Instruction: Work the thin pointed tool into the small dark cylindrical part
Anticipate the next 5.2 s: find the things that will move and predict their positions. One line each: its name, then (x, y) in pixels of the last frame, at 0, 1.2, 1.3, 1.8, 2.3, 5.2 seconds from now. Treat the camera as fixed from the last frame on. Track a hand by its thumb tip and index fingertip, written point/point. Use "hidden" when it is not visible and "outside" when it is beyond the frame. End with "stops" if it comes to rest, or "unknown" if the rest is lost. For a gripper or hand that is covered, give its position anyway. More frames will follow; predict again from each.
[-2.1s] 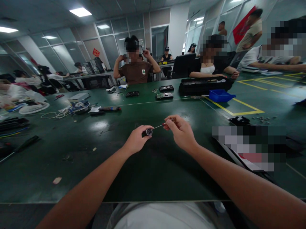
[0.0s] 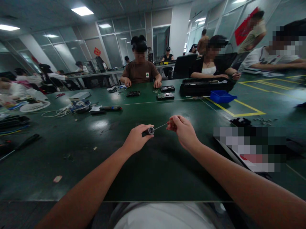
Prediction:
small round insert: (151, 130) (152, 133) (152, 133) (155, 138) hidden hidden
right hand: (173, 115)/(170, 119) (169, 119)/(167, 123) (169, 119)/(168, 123) (172, 118)/(170, 122) (172, 118)/(170, 122) (168, 119)/(166, 123)

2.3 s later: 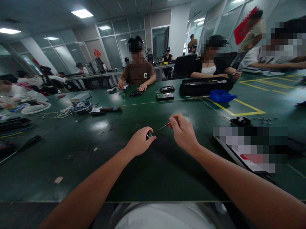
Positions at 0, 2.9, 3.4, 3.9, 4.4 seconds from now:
small dark cylinder with silver rim: (148, 135) hidden hidden hidden (50, 139)

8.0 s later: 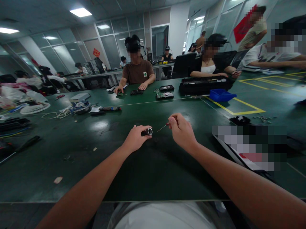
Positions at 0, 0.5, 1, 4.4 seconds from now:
small dark cylinder with silver rim: (148, 132) (147, 132) hidden (45, 140)
small round insert: (154, 137) (157, 143) hidden hidden
left hand: (150, 136)/(152, 128) (152, 135)/(152, 129) (158, 145)/(157, 142) (46, 135)/(43, 135)

